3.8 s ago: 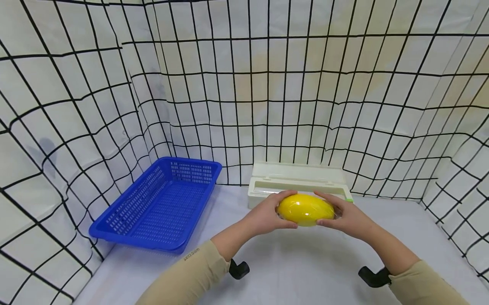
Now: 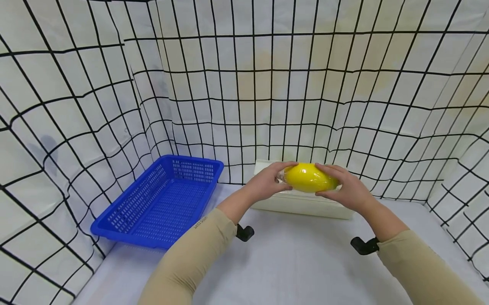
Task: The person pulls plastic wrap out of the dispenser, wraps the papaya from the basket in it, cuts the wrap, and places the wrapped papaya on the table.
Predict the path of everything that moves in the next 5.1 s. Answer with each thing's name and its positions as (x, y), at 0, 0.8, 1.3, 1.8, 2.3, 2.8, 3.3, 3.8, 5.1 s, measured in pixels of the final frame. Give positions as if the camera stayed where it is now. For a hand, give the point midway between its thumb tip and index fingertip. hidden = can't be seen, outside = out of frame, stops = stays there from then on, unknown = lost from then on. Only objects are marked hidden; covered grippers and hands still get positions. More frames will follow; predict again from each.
yellow papaya: (311, 178) (315, 161) (314, 169) (312, 212) (309, 231) (302, 229) (302, 228) (302, 228) (311, 235)
clear plastic wrap sheet: (309, 180) (312, 167) (311, 173) (311, 217) (310, 229) (303, 224) (302, 222) (302, 221) (317, 230)
left hand: (287, 175) (289, 158) (289, 164) (284, 200) (281, 221) (277, 224) (275, 220) (273, 221) (281, 215)
right hand: (306, 179) (310, 162) (311, 167) (305, 203) (299, 224) (295, 226) (295, 225) (299, 223) (330, 210)

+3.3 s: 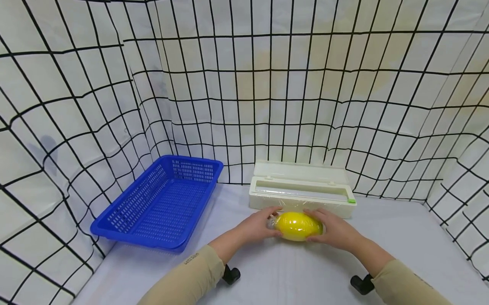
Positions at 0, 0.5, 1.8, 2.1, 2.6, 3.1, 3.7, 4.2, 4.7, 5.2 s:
yellow papaya: (299, 226) (299, 227) (306, 233) stops
clear plastic wrap sheet: (298, 220) (298, 220) (311, 227) stops
green slide cutter of the dispenser: (351, 201) (351, 201) (351, 201) (351, 201) (351, 201) (353, 201) (353, 201) (350, 200) (348, 200) (340, 200)
left hand: (274, 220) (272, 221) (280, 214) (293, 199) (321, 194) (341, 198) (341, 200) (338, 201) (336, 200) (327, 200)
right hand: (294, 224) (298, 223) (329, 210) (338, 203) stops

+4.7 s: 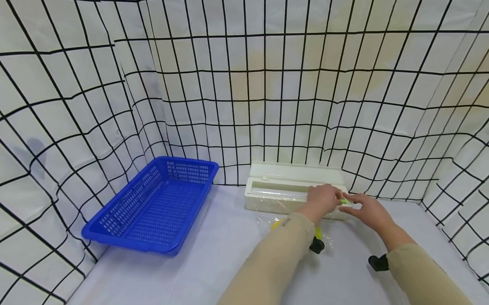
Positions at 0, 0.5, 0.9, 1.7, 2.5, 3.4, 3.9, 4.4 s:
clear plastic wrap sheet: (274, 220) (274, 220) (274, 220) (274, 220) (274, 220) (274, 220) (274, 220) (298, 227)
green slide cutter of the dispenser: (344, 201) (335, 201) (328, 200) (326, 200) (298, 197) (249, 192) hidden hidden
left hand: (331, 201) (323, 201) (315, 201) (312, 200) (286, 197) (239, 191) (250, 196) (250, 197)

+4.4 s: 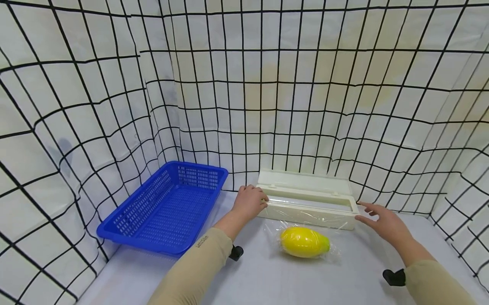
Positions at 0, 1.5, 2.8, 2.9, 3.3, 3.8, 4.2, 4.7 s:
left hand: (258, 203) (259, 203) (257, 221) (257, 224) (255, 233) (256, 234) (254, 224) (255, 227)
right hand: (346, 211) (336, 216) (344, 234) (345, 237) (346, 253) (338, 257) (339, 252) (338, 240)

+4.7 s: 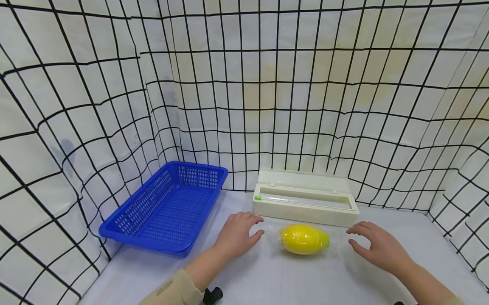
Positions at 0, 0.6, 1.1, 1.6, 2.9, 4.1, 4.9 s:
clear plastic wrap sheet: (305, 239) (305, 239) (305, 239) (305, 250) (305, 254) (305, 251) (305, 245)
left hand: (254, 225) (281, 246) (283, 238) (286, 233) (287, 271) (289, 269) (290, 253)
right hand: (337, 237) (302, 219) (300, 226) (300, 236) (314, 264) (311, 270) (302, 250)

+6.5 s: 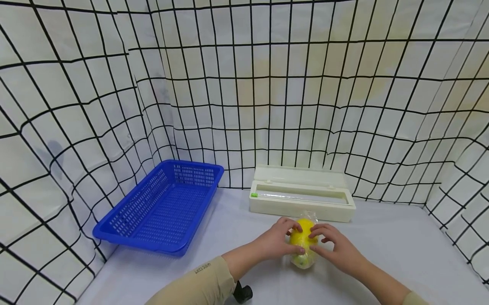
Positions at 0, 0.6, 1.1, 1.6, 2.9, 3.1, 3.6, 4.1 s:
left hand: (294, 240) (293, 241) (288, 243) (286, 242) (267, 228) (268, 235) (278, 238) (284, 235)
right hand: (298, 242) (297, 244) (301, 227) (294, 226) (303, 236) (305, 234) (299, 235) (295, 235)

